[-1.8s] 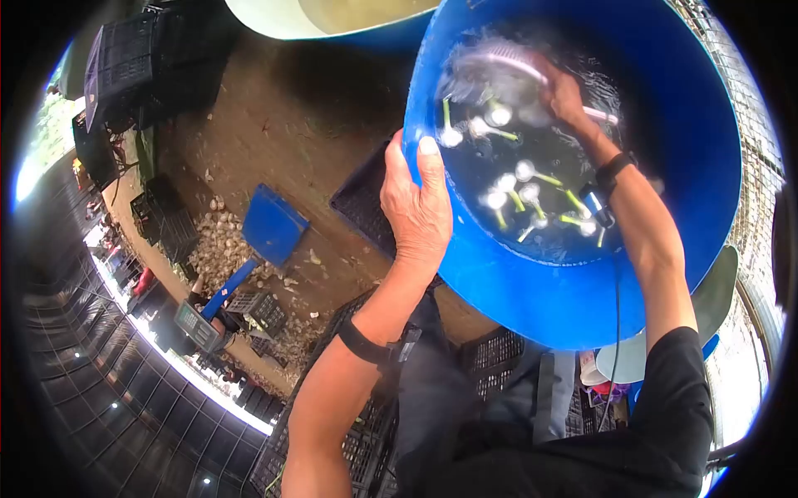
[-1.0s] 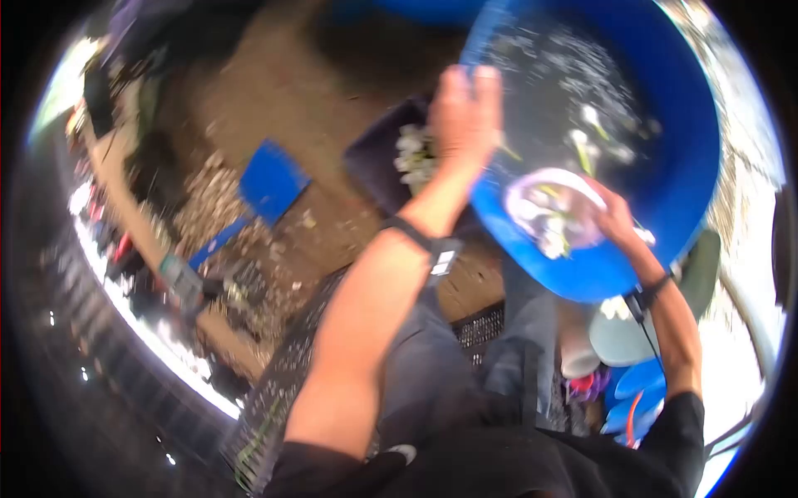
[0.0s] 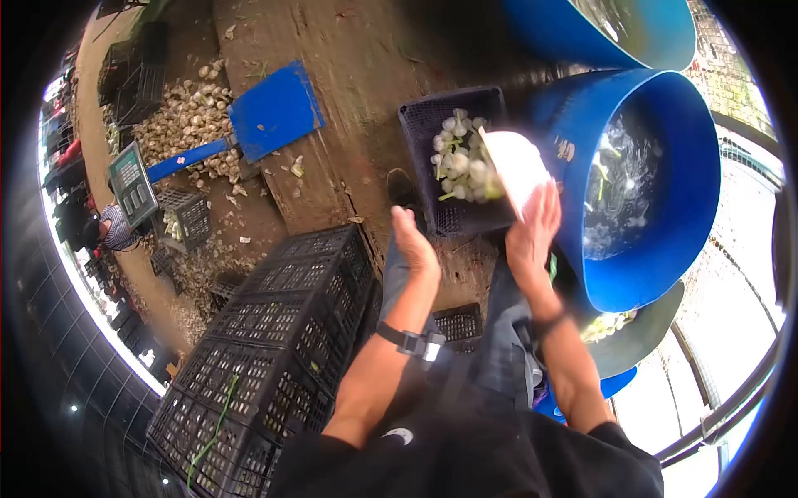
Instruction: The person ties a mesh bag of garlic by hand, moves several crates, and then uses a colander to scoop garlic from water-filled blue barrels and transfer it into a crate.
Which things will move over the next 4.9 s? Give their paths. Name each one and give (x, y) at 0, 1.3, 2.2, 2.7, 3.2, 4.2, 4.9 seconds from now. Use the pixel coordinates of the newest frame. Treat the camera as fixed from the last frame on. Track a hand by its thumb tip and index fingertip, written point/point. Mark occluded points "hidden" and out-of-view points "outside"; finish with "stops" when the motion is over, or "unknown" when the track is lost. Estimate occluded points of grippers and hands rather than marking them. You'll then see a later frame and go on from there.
pink plastic colander: (517, 172) (624, 164) (600, 218) (622, 232) (577, 166) (617, 183) (612, 229)
bunch of garlic bulbs: hidden (638, 161) (612, 219) (635, 220) hidden hidden hidden
left hand: (396, 209)/(397, 207) (622, 106)/(596, 106) (629, 112)/(598, 105) (415, 144)/(430, 143) (374, 132)/(390, 128) (629, 121)/(605, 103) (628, 121)/(605, 107)
right hand: (530, 214)/(548, 184) (633, 193)/(640, 174) (626, 242)/(621, 217) (637, 282)/(653, 255) (591, 226)/(630, 200) (627, 211)/(631, 183) (638, 257)/(640, 220)

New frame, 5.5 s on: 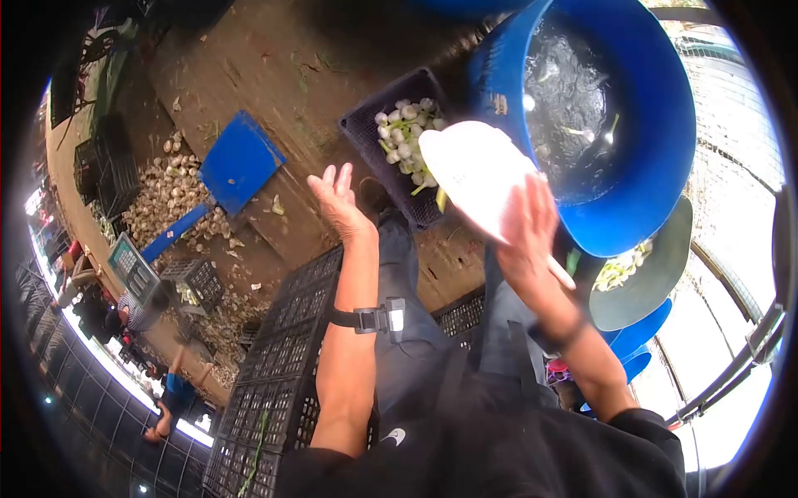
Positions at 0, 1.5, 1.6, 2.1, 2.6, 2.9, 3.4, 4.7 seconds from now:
pink plastic colander: (480, 178) (565, 130) (561, 144) (565, 169) (589, 173) (607, 177) (465, 154) (557, 95)
bunch of garlic bulbs: hidden hidden hidden hidden (561, 183) (565, 170) (414, 147) hidden
left hand: (308, 177)/(331, 165) (544, 44)/(518, 37) (548, 45)/(522, 37) (552, 43)/(525, 39) (533, 54)/(517, 56) (527, 134)/(519, 122) (345, 148)/(355, 147) (542, 36)/(522, 40)
right hand: (521, 222)/(531, 178) (583, 153)/(580, 124) (577, 163)/(572, 135) (592, 186)/(581, 155) (630, 195)/(620, 156) (648, 223)/(658, 175) (503, 203)/(508, 159) (581, 110)/(575, 89)

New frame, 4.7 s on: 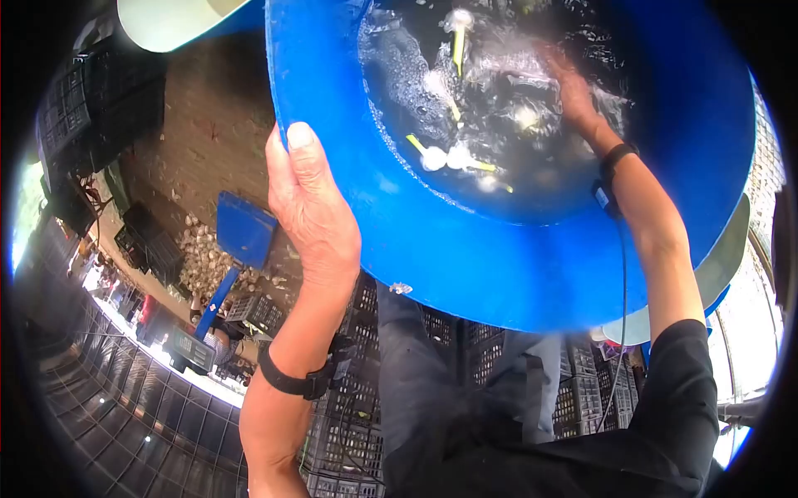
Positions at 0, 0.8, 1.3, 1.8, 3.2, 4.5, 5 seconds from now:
pink plastic colander: (517, 68) (491, 156) (452, 112) (457, 17) (356, 294) (584, 77) (569, 137)
bunch of garlic bulbs: hidden hidden (429, 103) (432, 16) (328, 261) hidden hidden
bunch of garlic bulbs: hidden hidden hidden hidden hidden (576, 164) (566, 192)
left hand: (293, 127)/(311, 115) (312, 127)/(315, 115) (320, 132)/(304, 113) (324, 133)/(293, 109) (303, 277)/(311, 254) (362, 85)/(266, 73) (365, 80)/(277, 65)
right hand: (562, 80)/(542, 49) (523, 168)/(519, 150) (487, 136)/(484, 123) (485, 56)/(483, 48) (389, 303)/(386, 306) (629, 98)/(623, 64) (611, 149)/(606, 131)

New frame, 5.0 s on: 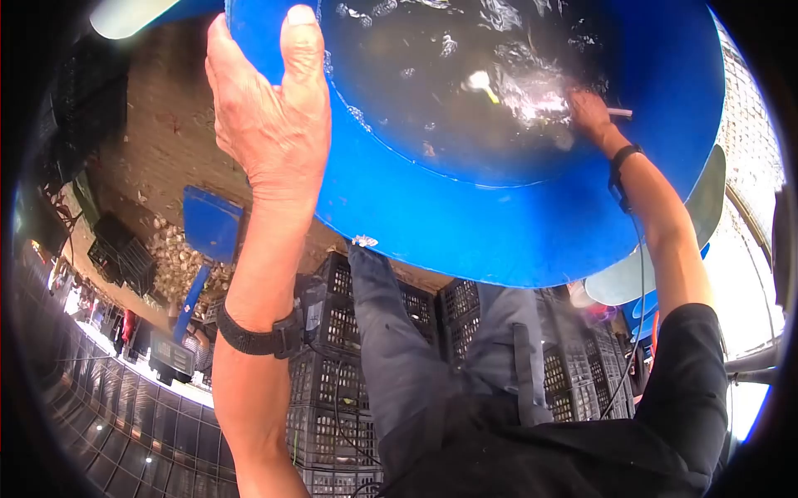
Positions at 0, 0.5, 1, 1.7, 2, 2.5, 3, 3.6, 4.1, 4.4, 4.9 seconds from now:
pink plastic colander: (534, 97) (509, 151) (501, 210) (292, 253) (309, 285) (576, 1) (512, 6) outside (397, 8) (400, 10) (415, 174)
bunch of garlic bulbs: (535, 147) (526, 175) (474, 217) (267, 258) hidden hidden hidden hidden hidden hidden hidden
bunch of garlic bulbs: hidden hidden hidden hidden hidden hidden hidden hidden (364, 0) (370, 11) (351, 162)
left hand: (317, 5)/(234, 13) (314, 12)/(225, 17) (203, 167)/(204, 120) (219, 314)/(233, 288) (205, 296)/(212, 266) (275, 76)/(246, 58) (281, 72)/(246, 59) (289, 76)/(253, 53) (294, 78)/(251, 55) (284, 75)/(243, 56) (168, 223)/(216, 144)
right hand: (577, 106)/(572, 89) (563, 159)/(552, 122) (566, 257)/(557, 216) (361, 284)/(336, 266) (384, 354)/(401, 358) (618, 53)/(635, 27) (524, 48)/(539, 25) (416, 29)/(423, 22) (426, 39)/(427, 39) (441, 60)/(440, 58) (457, 308)/(465, 289)

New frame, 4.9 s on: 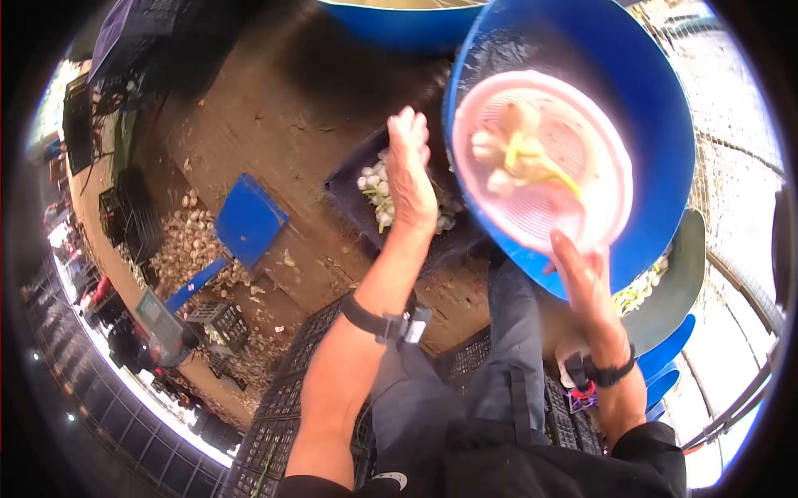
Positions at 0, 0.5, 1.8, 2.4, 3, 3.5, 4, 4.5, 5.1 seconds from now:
pink plastic colander: (542, 162) (417, 215) (524, 125) (537, 207) (548, 216) (443, 246) (563, 165) (605, 159) (503, 127)
bunch of garlic bulbs: (511, 149) (339, 217) hidden hidden hidden hidden hidden hidden hidden
garlic bulb with green stem: hidden hidden (552, 158) (534, 186) (515, 214) hidden hidden hidden hidden
left hand: (387, 124)/(407, 112) (252, 255)/(271, 236) (482, 86)/(459, 76) (484, 87)/(461, 77) (469, 86)/(450, 78) (306, 224)/(321, 208) (303, 203)/(310, 188) (477, 92)/(458, 87) (474, 97)/(454, 94)
right hand: (553, 237)/(550, 240) (445, 269)/(485, 226) (553, 154)/(558, 125) (570, 217)/(563, 191) (584, 251)/(580, 234) (481, 296)/(500, 261) (555, 244)/(596, 218) (609, 190)/(626, 180) (526, 153)/(530, 134)

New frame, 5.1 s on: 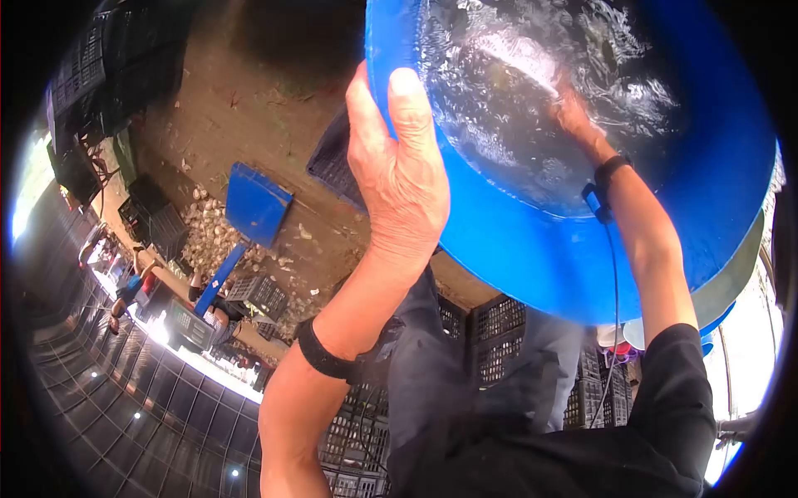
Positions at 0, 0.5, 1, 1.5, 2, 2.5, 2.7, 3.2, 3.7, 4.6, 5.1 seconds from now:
pink plastic colander: (517, 65) (528, 146) (553, 198) (596, 302) (704, 201) (691, 46) (652, 13) (573, 16) (546, 101) (598, 292) (444, 321)
garlic bulb with green stem: hidden hidden (521, 196) (551, 281) (516, 356) hidden hidden hidden hidden hidden hidden
handful of garlic bulbs: hidden hidden hidden hidden hidden hidden hidden hidden hidden (560, 288) (304, 364)
left hand: (408, 73)/(388, 62) (415, 70)/(391, 57) (410, 76)/(389, 59) (555, 291)/(566, 257) (521, 357)/(522, 338) (355, 102)/(326, 85) (435, 0)/outside (424, 5)/(388, 7) (430, 2)/(389, 2) (554, 309)/(575, 252) (322, 361)/(287, 331)
right hand: (553, 99)/(556, 72) (565, 169)/(562, 142) (601, 249)/(596, 209) (604, 404)/(617, 357) (701, 300)/(699, 270) (711, 95)/(728, 81) (673, 57)/(685, 34) (605, 42)/(603, 27) (583, 126)/(584, 118) (614, 388)/(615, 350) (493, 409)/(503, 373)

